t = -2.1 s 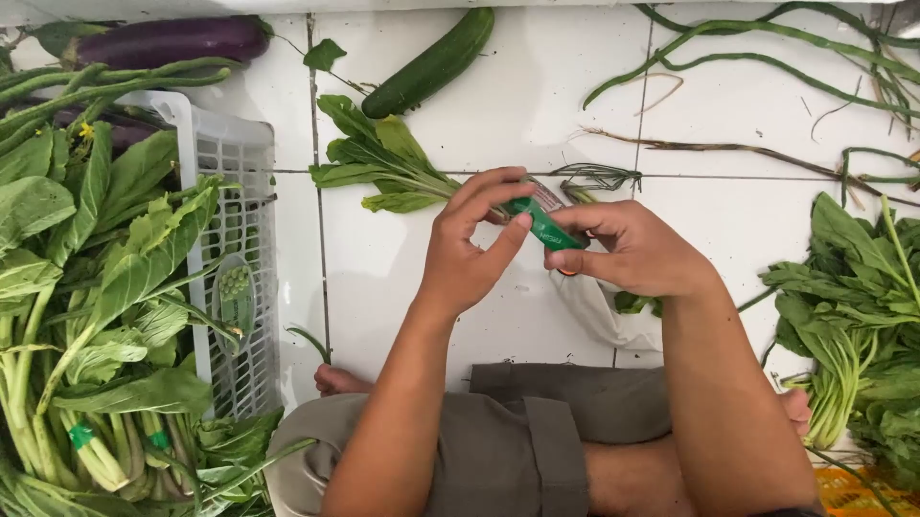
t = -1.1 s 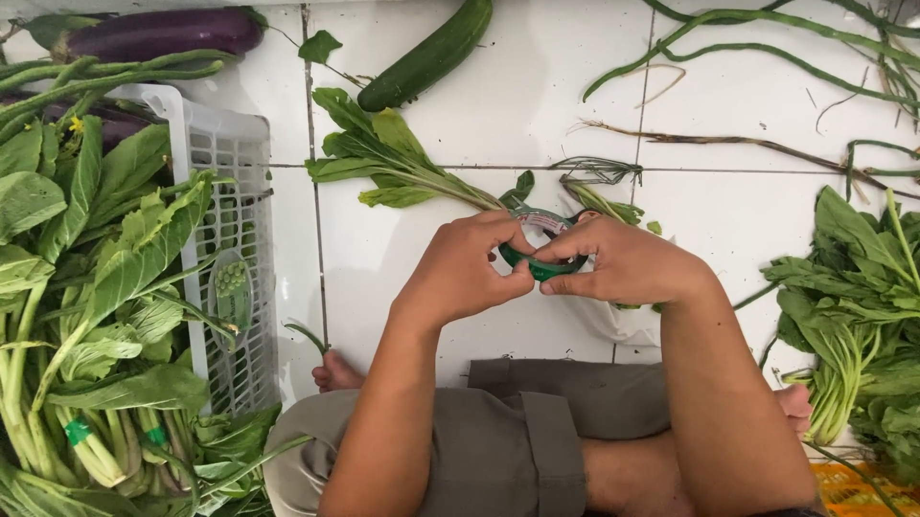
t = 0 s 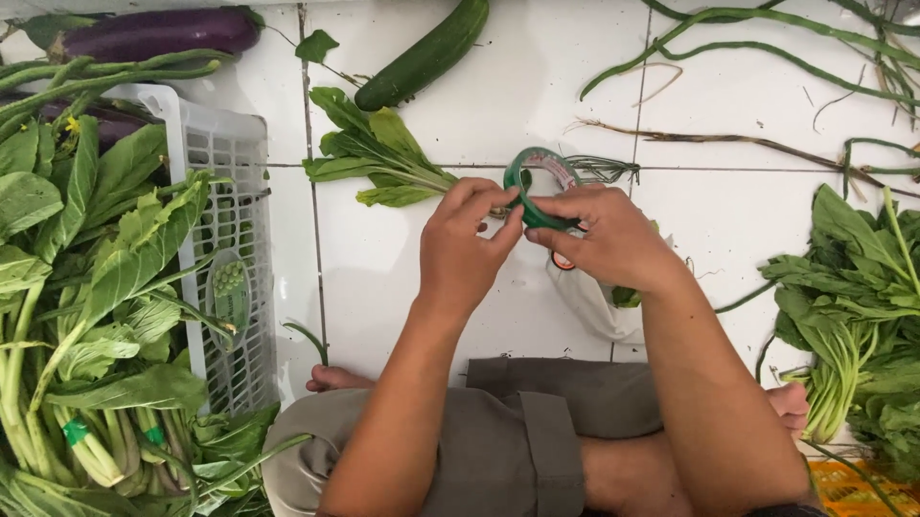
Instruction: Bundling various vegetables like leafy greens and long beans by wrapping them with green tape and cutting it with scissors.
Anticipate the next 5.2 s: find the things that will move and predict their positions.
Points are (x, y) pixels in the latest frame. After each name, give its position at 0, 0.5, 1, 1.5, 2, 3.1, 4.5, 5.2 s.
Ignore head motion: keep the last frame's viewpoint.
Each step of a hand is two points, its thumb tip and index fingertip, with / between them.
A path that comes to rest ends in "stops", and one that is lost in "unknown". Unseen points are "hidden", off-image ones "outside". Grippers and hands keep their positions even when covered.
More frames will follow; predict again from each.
roll of green tape: (542, 188) (533, 190) (508, 256) (507, 278) (518, 279) (514, 261) (478, 267) (490, 283)
black and orange scissors: (562, 256) (562, 256) (562, 256) (544, 230) (553, 226) (562, 238) (507, 273) (553, 263)
left hand: (517, 212)/(514, 199) (507, 211)/(500, 211) (475, 236)/(470, 240) (483, 256)/(470, 263) (489, 264)/(477, 268) (483, 247)/(482, 249) (448, 229)/(448, 217) (465, 254)/(468, 223)
right hand: (537, 238)/(524, 208) (527, 240)/(514, 212) (544, 294)/(541, 278) (572, 265)/(566, 239) (572, 249)/(567, 206) (589, 261)/(592, 221) (503, 307)/(500, 257) (584, 303)/(572, 245)

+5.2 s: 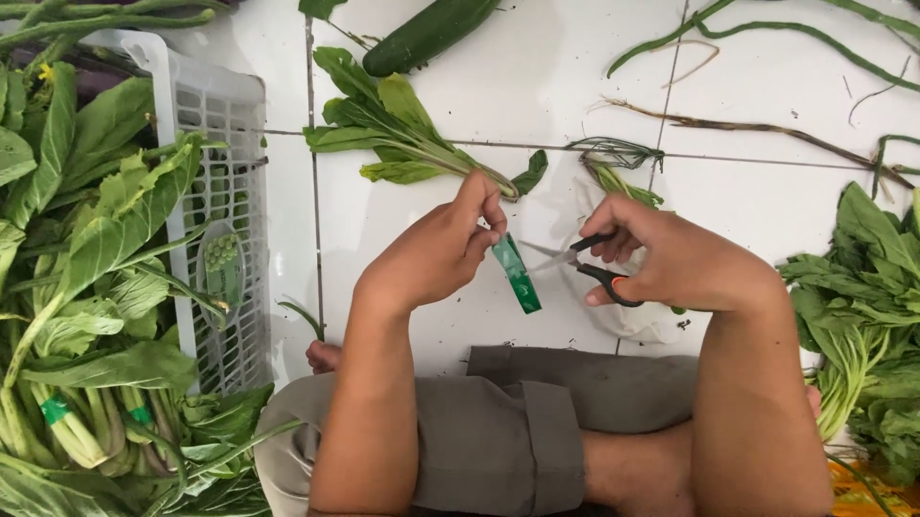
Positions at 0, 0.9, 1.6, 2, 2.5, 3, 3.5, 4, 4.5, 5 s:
roll of green tape: (517, 277) (507, 223) (507, 223) (507, 223) (507, 223) (504, 220) (537, 267) stops
black and orange scissors: (578, 260) (579, 285) (589, 246) (597, 280) stops
small bunch of leafy greens: (400, 132) (400, 132) (400, 132) (400, 132) (400, 132) (400, 132) (400, 132) (412, 163) (462, 270) (453, 252)
strip of green tape: hidden (507, 239) (497, 202) (523, 223) (529, 230) (564, 213) (563, 213) (568, 211) (592, 197) hidden
left hand: (483, 244)/(490, 212) (497, 231)/(506, 221) (476, 202)/(489, 184) (508, 217)/(507, 185) (510, 222)/(503, 190) (492, 214)/(464, 183) (486, 215)/(499, 199) (470, 199)/(477, 183) (482, 213)/(485, 225) (515, 243)/(518, 241)
right hand: (601, 302)/(592, 243) (600, 294)/(582, 283) (615, 268)/(613, 267) (564, 228)/(563, 175) (550, 246)/(548, 231) (571, 231)/(585, 229) (573, 232)/(585, 228) (575, 234)/(582, 230) (591, 218)/(606, 212) (570, 238)/(575, 239)

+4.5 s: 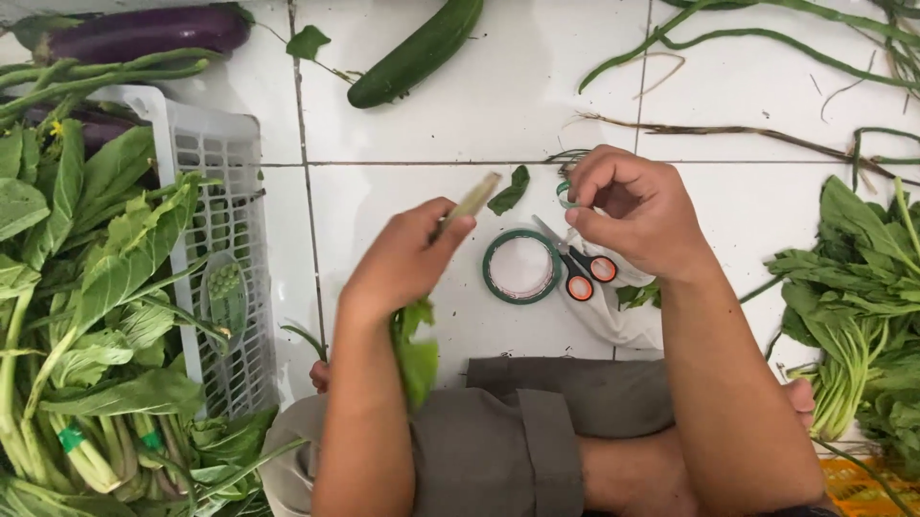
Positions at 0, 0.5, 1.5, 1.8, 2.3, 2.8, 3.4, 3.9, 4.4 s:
small bunch of leafy greens: (428, 273) (424, 256) (399, 257) (399, 257) (401, 262) (407, 225) (413, 224) (420, 227) (465, 222)
strip of green tape: (565, 194) hidden hidden hidden (514, 227) (516, 184) (521, 182) (529, 188) (527, 189)
left hand: (461, 218)/(467, 230) (497, 245)/(502, 243) (497, 248)/(504, 222) (494, 245)/(508, 231) (494, 230)/(504, 227) (481, 191)/(500, 171) (486, 191)/(503, 166) (499, 198)/(514, 176) (504, 203)/(517, 193)
right hand: (567, 214)/(580, 207) (546, 236)/(551, 236) (540, 254)/(545, 257) (536, 258)/(543, 260) (532, 240)/(537, 246) (551, 189)/(543, 212) (545, 196)/(540, 208) (538, 201)/(541, 212) (531, 195)/(538, 207)

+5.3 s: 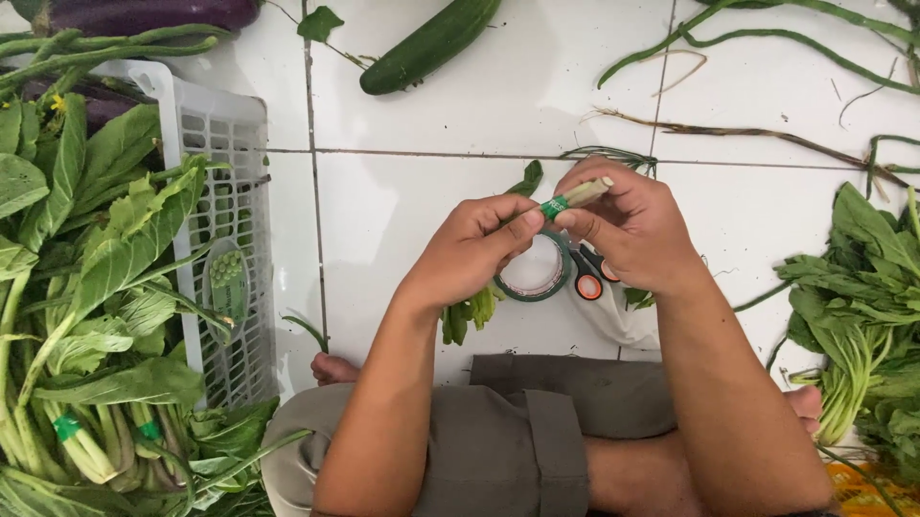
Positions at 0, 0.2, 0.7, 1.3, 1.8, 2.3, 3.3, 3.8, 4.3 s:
roll of green tape: (532, 264) (532, 264) (532, 264) (532, 264) (532, 264) (532, 264) (532, 264) (532, 264) (508, 280)
small bunch of leafy greens: (506, 250) (510, 248) (519, 243) (522, 252) (520, 305) outside hidden hidden hidden
left hand: (531, 214)/(552, 232) (539, 203)/(547, 235) (539, 206)/(529, 262) (545, 210)/(525, 263) (538, 303)/(548, 288) outside (239, 309)/(231, 304) (490, 311)/(496, 283) (489, 298)/(487, 283)
right hand: (558, 212)/(558, 194) (554, 215)/(553, 198) (548, 229)/(547, 212) (566, 233)/(559, 209) (707, 207)/(703, 186) (619, 234)/(608, 218) (687, 305)/(684, 290) (658, 308)/(651, 278) (841, 236)/(867, 223)

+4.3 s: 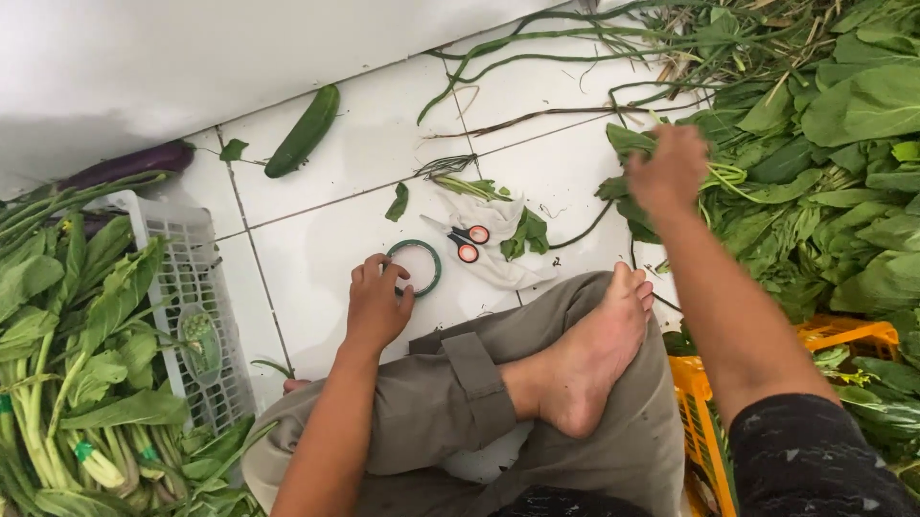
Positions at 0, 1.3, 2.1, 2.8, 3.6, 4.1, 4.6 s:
roll of green tape: (413, 267) (416, 263) (415, 267) (394, 275) (394, 275) (394, 275) (391, 255)
black and orange scissors: (460, 237) (460, 237) (460, 237) (456, 233) (470, 231) (479, 229) (479, 229)
bunch of long-stemmed greens: (683, 162) (732, 196) (594, 134) (358, 243) (379, 233) (320, 354) (330, 291)
left hand: (409, 290)/(406, 281) (408, 280)/(407, 268) (430, 282)/(424, 292) (368, 239)/(374, 230) (404, 247)/(388, 249) (362, 289)/(353, 279) (393, 251)/(382, 231)
right hand: (640, 154)/(652, 139) (775, 246)/(801, 225) (626, 122)/(659, 99) (452, 254)/(452, 232) (433, 237)/(430, 219) (428, 264)/(434, 238) (425, 230)/(420, 218)

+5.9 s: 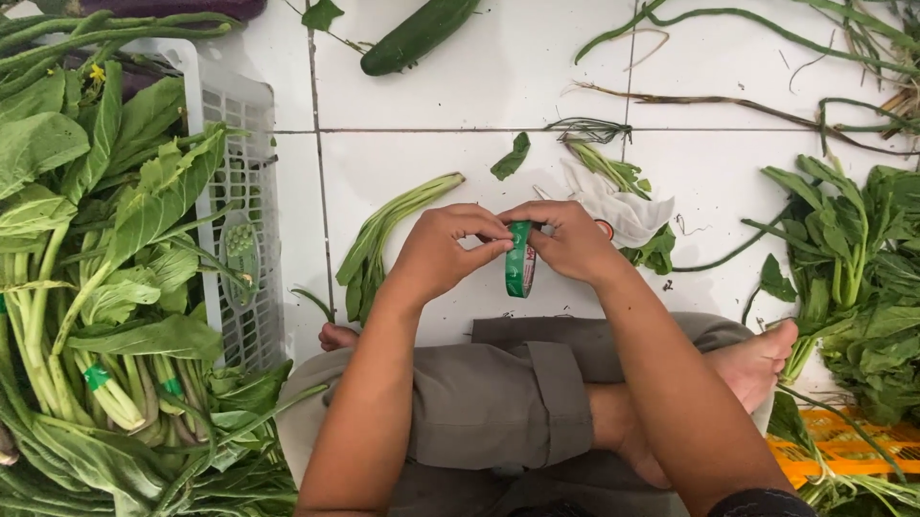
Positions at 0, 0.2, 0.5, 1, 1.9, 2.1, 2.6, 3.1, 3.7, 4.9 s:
roll of green tape: (520, 260) (518, 261) (518, 266) (521, 263) (500, 243) (500, 253) (499, 267) (498, 275) (502, 301) (501, 287)
black and orange scissors: (601, 228) (601, 228) (601, 228) (601, 228) (601, 228) (601, 228) (569, 229) (604, 237) (574, 301) (578, 254)
left hand: (506, 246)/(509, 243) (504, 247)/(506, 250) (509, 251)/(502, 256) (498, 229)/(496, 233) (482, 222)/(482, 220) (483, 224)/(485, 225) (482, 224)/(480, 228) (488, 231)/(485, 234) (500, 251)/(497, 259) (492, 226)/(504, 230)
right hand: (523, 232)/(504, 225) (522, 234)/(503, 228) (520, 240)/(502, 239) (520, 239)/(504, 239) (498, 270)/(503, 261) (503, 277)/(505, 267) (576, 249)/(578, 225) (607, 262)/(611, 232) (588, 328)/(568, 274) (587, 261)/(591, 250)

